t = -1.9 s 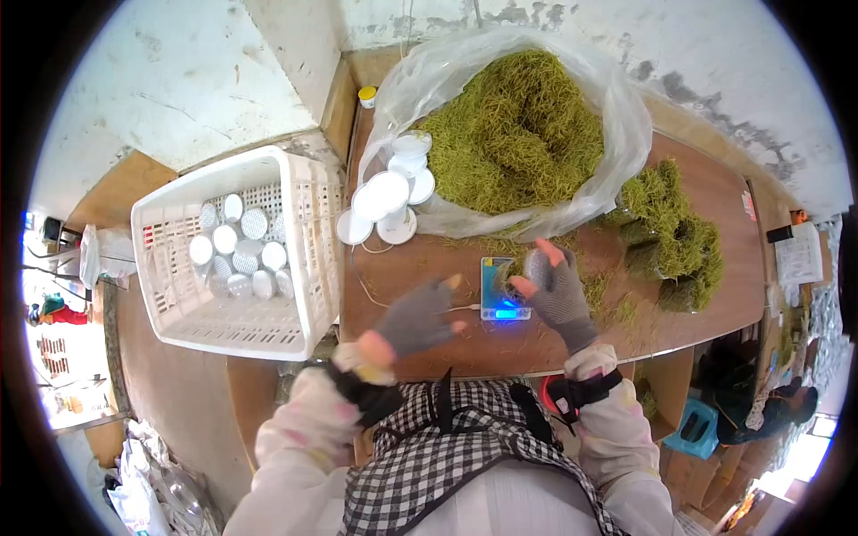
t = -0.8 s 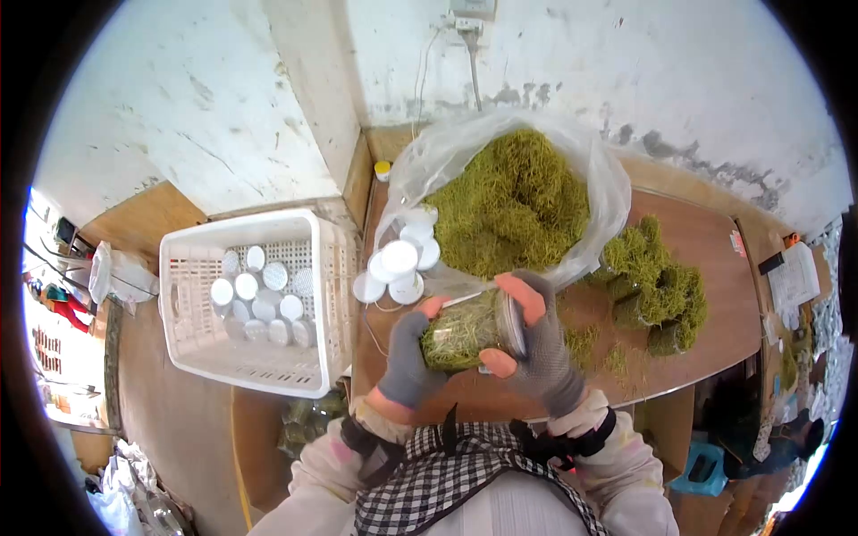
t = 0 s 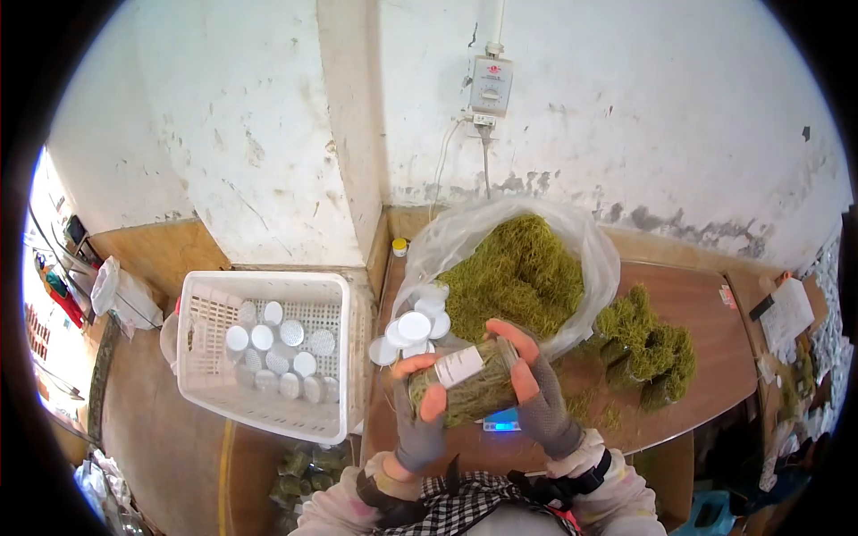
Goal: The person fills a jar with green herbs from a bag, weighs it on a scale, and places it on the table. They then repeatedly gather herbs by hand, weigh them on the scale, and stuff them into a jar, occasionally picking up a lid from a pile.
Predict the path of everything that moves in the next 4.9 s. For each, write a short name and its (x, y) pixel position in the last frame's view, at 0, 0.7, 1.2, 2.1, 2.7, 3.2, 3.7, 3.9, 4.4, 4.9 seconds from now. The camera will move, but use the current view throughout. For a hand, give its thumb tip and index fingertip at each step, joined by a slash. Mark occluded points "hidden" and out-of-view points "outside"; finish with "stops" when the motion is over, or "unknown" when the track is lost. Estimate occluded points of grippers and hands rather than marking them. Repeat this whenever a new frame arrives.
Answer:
clear labelled jar of herbs: (464, 382) (490, 380) (471, 377) (444, 387) (421, 414) (466, 421) (433, 471) (322, 510) hidden hidden
round silver jar lid: (511, 364) (519, 367) (516, 363) (488, 369) (450, 387) (483, 396) (452, 461) hidden hidden hidden
left hand: (444, 388)/(435, 359) (493, 394)/(471, 350) (474, 399)/(443, 350) (433, 400)/(418, 369) (436, 446)/(391, 411) (474, 442)/(448, 415) (419, 470)/(399, 458) (346, 512)/(314, 510) (443, 467)/(426, 447) (444, 470)/(429, 447)
right hand: (510, 363)/(497, 323) (501, 364)/(492, 335) (516, 373)/(514, 349) (491, 353)/(470, 330) (451, 360)/(426, 359) (474, 383)/(453, 381) (458, 426)/(451, 442) (513, 410)/(508, 417) (621, 414)/(639, 407) (625, 368)/(659, 358)

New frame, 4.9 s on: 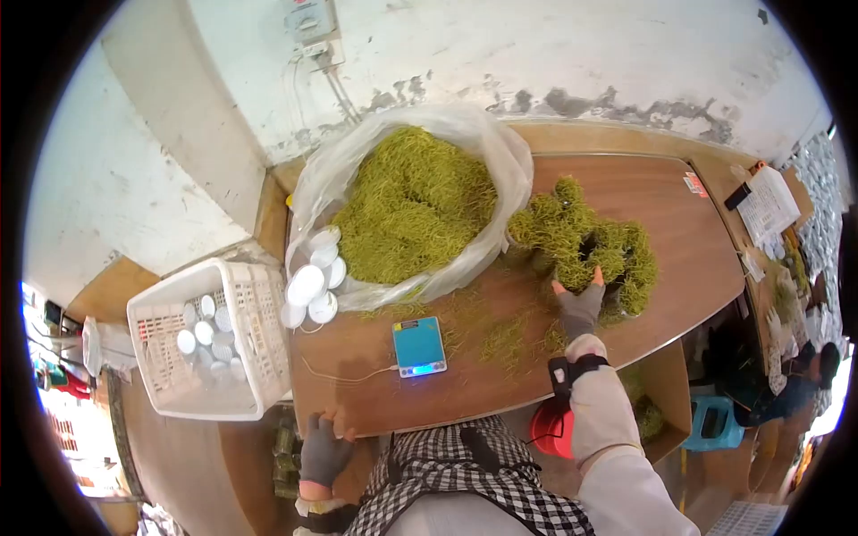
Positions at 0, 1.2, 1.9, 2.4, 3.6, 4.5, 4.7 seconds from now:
clear labelled jar of herbs: (574, 277) (426, 329) (422, 332) (418, 335) (414, 332) stops
left hand: (351, 430)/(332, 408) (332, 425)/(315, 407) (379, 353)/(370, 317) (396, 342)/(393, 326) (390, 364)/(371, 324) (395, 345)/(396, 322) (398, 345)/(397, 321)
right hand: (556, 283)/(602, 265) (485, 391)/(494, 382) (416, 353)/(424, 313) (423, 307)/(423, 287) (419, 332)/(419, 309) (418, 328)/(419, 322) (428, 268)/(435, 265)

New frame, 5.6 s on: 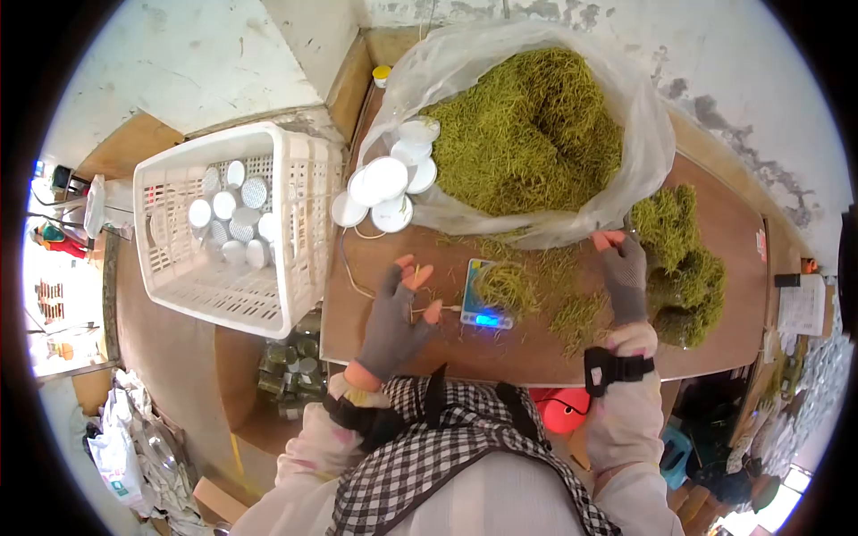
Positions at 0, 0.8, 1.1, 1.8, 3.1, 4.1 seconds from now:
left hand: (437, 305)/(430, 265) (414, 318)/(407, 283) (396, 321)/(385, 287) (497, 307)/(509, 282) (451, 269)/(434, 234) (400, 212)/(398, 199)
right hand: (596, 234)/(599, 234) (497, 351)/(485, 321) (547, 360)/(558, 331) (521, 308)/(533, 292) (548, 298)/(550, 281) (513, 358)/(510, 322)

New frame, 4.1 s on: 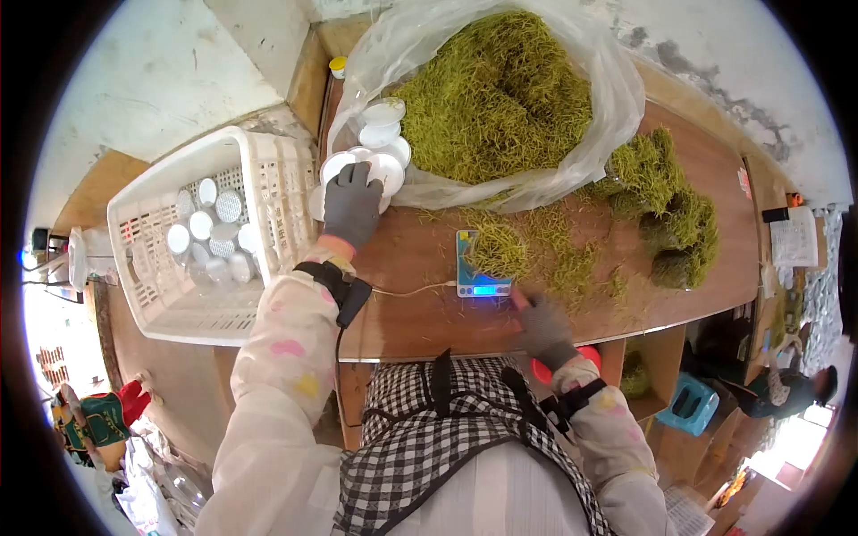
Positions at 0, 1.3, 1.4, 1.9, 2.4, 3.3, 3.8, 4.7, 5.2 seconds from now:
clear labelled jar of herbs: (495, 252) (490, 253) (490, 251) (478, 252) (489, 250) (451, 270) (451, 263) (477, 290) (479, 279)
round silver jar lid: hidden (522, 235) (519, 238) (496, 239) (518, 239) (487, 263) (504, 261) (543, 283) (597, 272)
left hand: (377, 195)/(374, 182) (473, 272)/(466, 261) (475, 270)/(469, 263) (479, 273)/(459, 243) (477, 267)/(471, 258) (395, 248)/(431, 242) (377, 261)/(396, 239) (386, 297)/(389, 245) (497, 337)/(445, 240)
right hand: (517, 325)/(508, 289) (499, 239)/(518, 203) (496, 242)/(517, 203) (474, 250)/(501, 194) (491, 244)/(518, 203) (449, 295)/(451, 208) (474, 280)/(473, 178) (544, 308)/(497, 160) (599, 203)/(524, 190)

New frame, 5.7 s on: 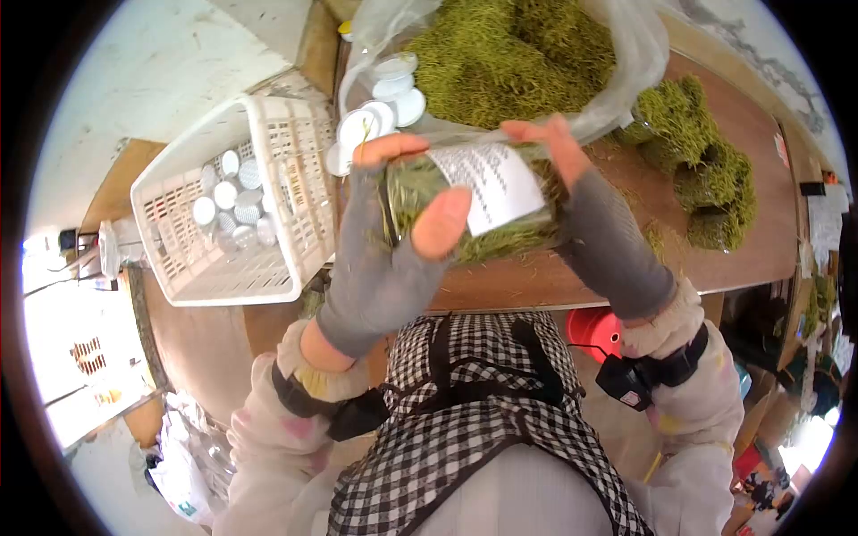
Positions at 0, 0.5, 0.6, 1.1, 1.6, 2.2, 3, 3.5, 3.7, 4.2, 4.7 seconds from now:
clear labelled jar of herbs: (472, 201) (422, 209) (412, 212) (421, 234) (399, 305) hidden hidden hidden hidden hidden hidden
round silver jar lid: (555, 194) (476, 180) (461, 182) (481, 204) (427, 285) hidden hidden hidden hidden hidden hidden
clear labelled jar of herbs: (713, 229) (713, 229) (713, 229) (713, 229) (713, 229) (713, 229) (706, 232) (518, 197) stops
left hand: (464, 202)/(422, 143) (351, 187)/(398, 167) (342, 190)/(396, 177) (390, 234)/(380, 205) (400, 320)/(366, 287) (400, 304)/(376, 277) (414, 275)/(391, 243) (387, 283)/(364, 253) (373, 298)/(351, 272) (388, 286)/(366, 256) (489, 231)/(474, 182)
right hand: (538, 163)/(502, 126) (522, 235)/(516, 177) (530, 224)/(521, 171) (475, 188)/(455, 141) (469, 239)/(461, 217) (646, 224)/(661, 224) (694, 231)/(734, 226) (505, 229)/(546, 151) (532, 241)/(580, 171) (522, 291)/(520, 268) (536, 230)/(543, 187)

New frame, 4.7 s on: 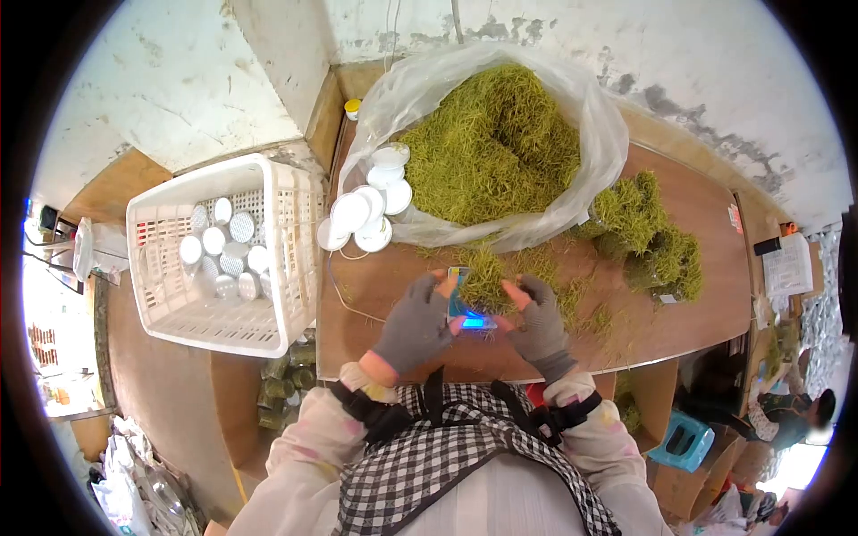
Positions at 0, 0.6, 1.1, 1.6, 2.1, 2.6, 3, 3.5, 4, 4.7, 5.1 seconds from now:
left hand: (462, 316)/(453, 275) (470, 297)/(470, 266) (375, 332)/(358, 313) (429, 322)/(415, 290) (481, 318)/(486, 276) (494, 309)/(502, 288) (481, 308)/(496, 288) (475, 304)/(489, 289) (483, 316)/(487, 284) (483, 312)/(485, 281) (477, 305)/(483, 281)
right hand: (499, 316)/(507, 281) (527, 237)/(531, 219) (519, 202)/(534, 195) (545, 214)/(556, 207) (493, 292)/(496, 283) (502, 287)/(508, 279) (492, 286)/(498, 275) (502, 288)/(509, 273) (500, 289)/(508, 276) (501, 285)/(505, 278) (500, 290)/(503, 282)

